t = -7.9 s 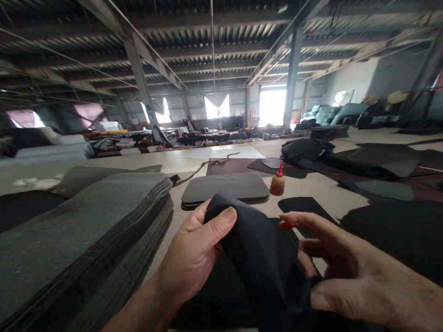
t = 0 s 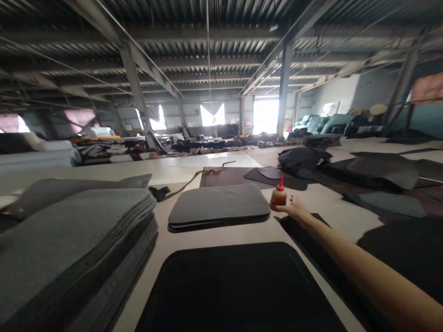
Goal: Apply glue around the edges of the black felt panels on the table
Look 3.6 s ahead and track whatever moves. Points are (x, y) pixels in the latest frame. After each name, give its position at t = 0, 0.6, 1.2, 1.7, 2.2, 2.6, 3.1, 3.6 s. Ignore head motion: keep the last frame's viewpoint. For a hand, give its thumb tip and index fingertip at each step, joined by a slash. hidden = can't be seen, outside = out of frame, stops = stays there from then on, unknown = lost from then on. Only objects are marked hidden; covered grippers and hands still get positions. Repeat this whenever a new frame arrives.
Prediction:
glue bottle with red nozzle: (279, 196) (286, 190) (231, 316) outside outside outside outside outside
right hand: (276, 206)/(283, 198) (280, 197)/(288, 195) (239, 329)/(237, 286) outside outside outside outside outside

